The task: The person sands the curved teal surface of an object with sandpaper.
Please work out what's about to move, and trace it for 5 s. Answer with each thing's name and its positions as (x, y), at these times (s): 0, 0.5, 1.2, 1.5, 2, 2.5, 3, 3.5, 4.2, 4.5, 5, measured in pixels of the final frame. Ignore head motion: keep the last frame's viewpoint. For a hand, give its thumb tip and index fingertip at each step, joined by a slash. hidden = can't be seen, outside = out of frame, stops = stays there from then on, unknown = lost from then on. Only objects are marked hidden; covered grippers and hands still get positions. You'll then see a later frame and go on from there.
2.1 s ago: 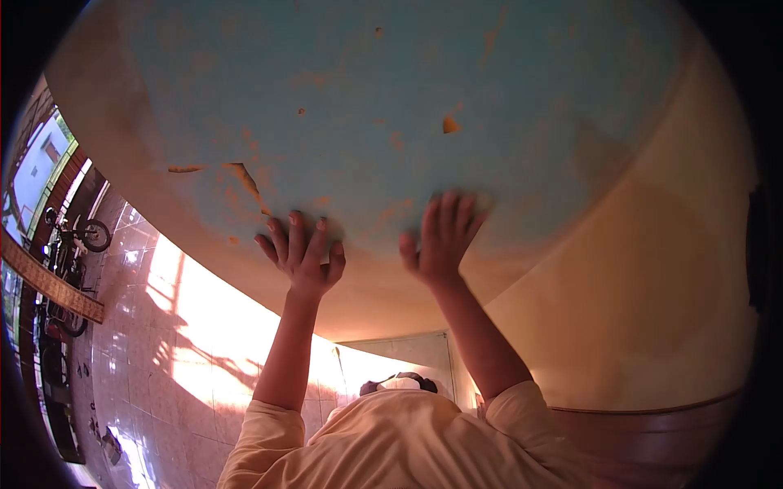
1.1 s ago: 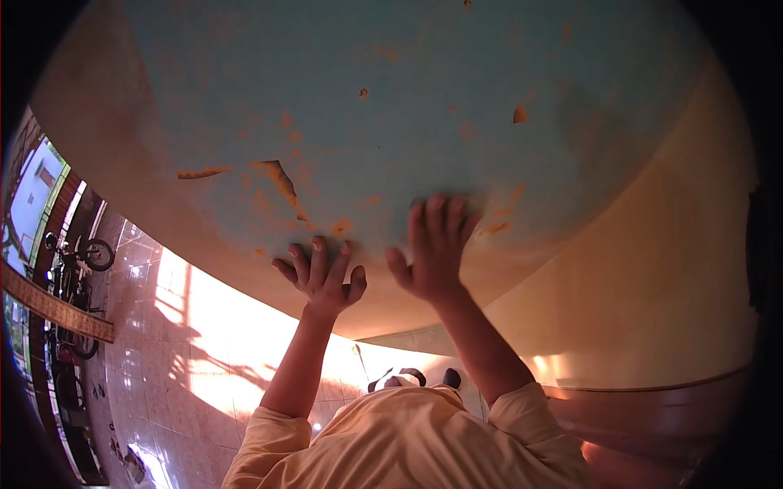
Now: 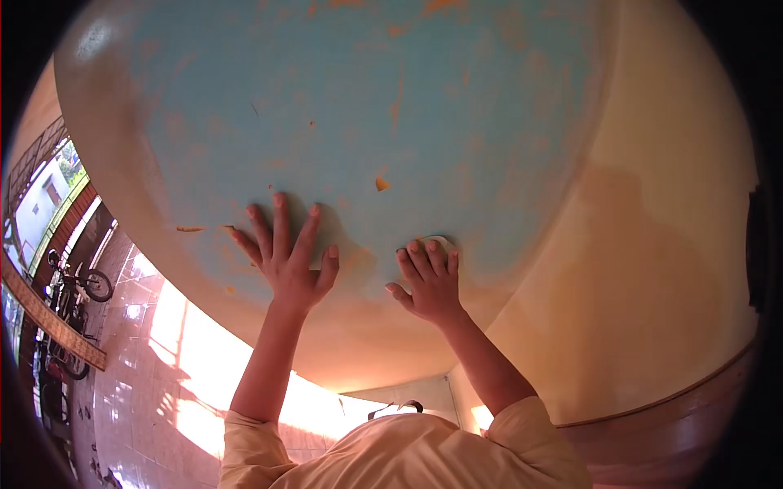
piece of sandpaper: (432, 251) (503, 83) outside outside outside outside (529, 4) hidden hidden hidden outside
left hand: (329, 241)/(315, 204) (368, 116)/(379, 54) unknown
right hand: (386, 279)/(396, 241) (428, 126)/(465, 61) (427, 33)/outside outside outside (447, 22)/outside (458, 35)/outside outside outside unknown

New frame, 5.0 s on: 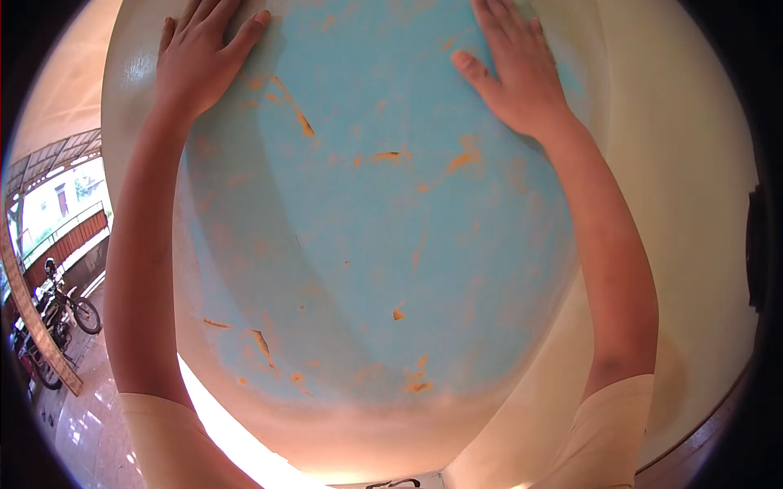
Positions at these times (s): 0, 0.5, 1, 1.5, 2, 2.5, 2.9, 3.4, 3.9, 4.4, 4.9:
piece of sandpaper: (514, 24) (510, 19) (466, 18) (415, 23) hidden hidden hidden hidden hidden (479, 19) hidden
right hand: (457, 53)/outside (456, 29)/outside (407, 39)/outside (399, 46)/outside (377, 20)/outside outside outside outside (487, 44)/(479, 3) (479, 66)/(471, 44) (497, 42)/(506, 2)

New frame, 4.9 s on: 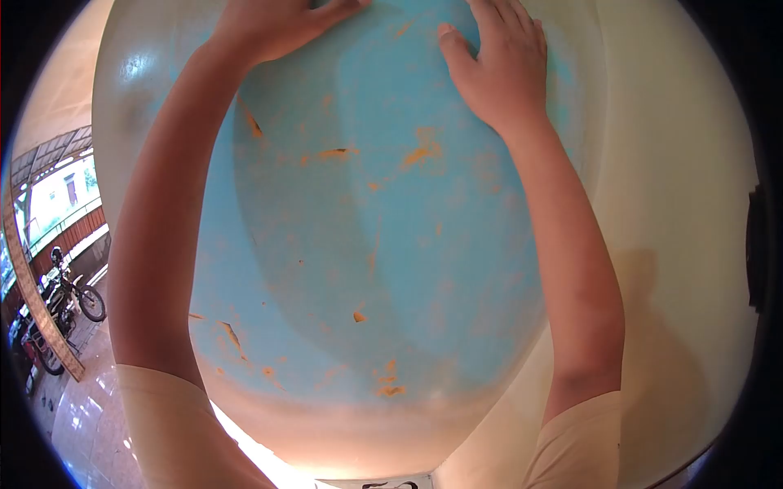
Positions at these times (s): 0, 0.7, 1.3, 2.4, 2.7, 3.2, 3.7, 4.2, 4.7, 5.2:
piece of sandpaper: hidden hidden hidden hidden hidden (144, 205) (139, 210) (134, 214) (135, 211) (161, 69)
left hand: (364, 1)/outside (266, 0)/outside (188, 29)/outside (205, 83)/(198, 10) (158, 79)/(151, 27) (198, 233)/(162, 175) (147, 74)/(134, 35) (179, 239)/(144, 183) (184, 240)/(148, 185) (201, 90)/(182, 28)
right hand: (455, 30)/outside (452, 25)/outside (456, 23)/outside outside outside (223, 36)/outside (201, 93)/(202, 30) (231, 249)/(215, 192) (229, 212)/(210, 154) unknown

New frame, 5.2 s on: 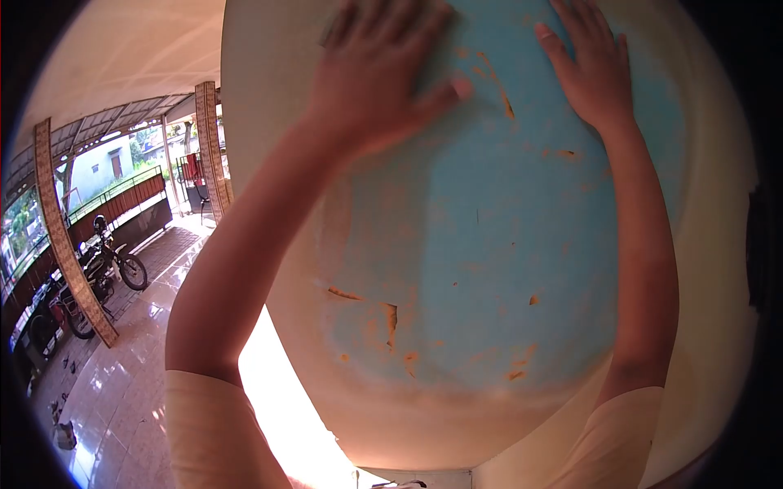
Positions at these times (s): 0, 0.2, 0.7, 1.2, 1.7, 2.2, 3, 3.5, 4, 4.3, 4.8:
piece of sandpaper: (382, 22) hidden hidden hidden hidden (633, 71) (627, 121) (620, 156) (627, 97) hidden hidden
left hand: (437, 64)/outside outside outside outside (598, 36)/outside (650, 114)/(651, 72) outside (618, 192)/(637, 180) (541, 75)/(565, 40) (494, 2)/outside unknown

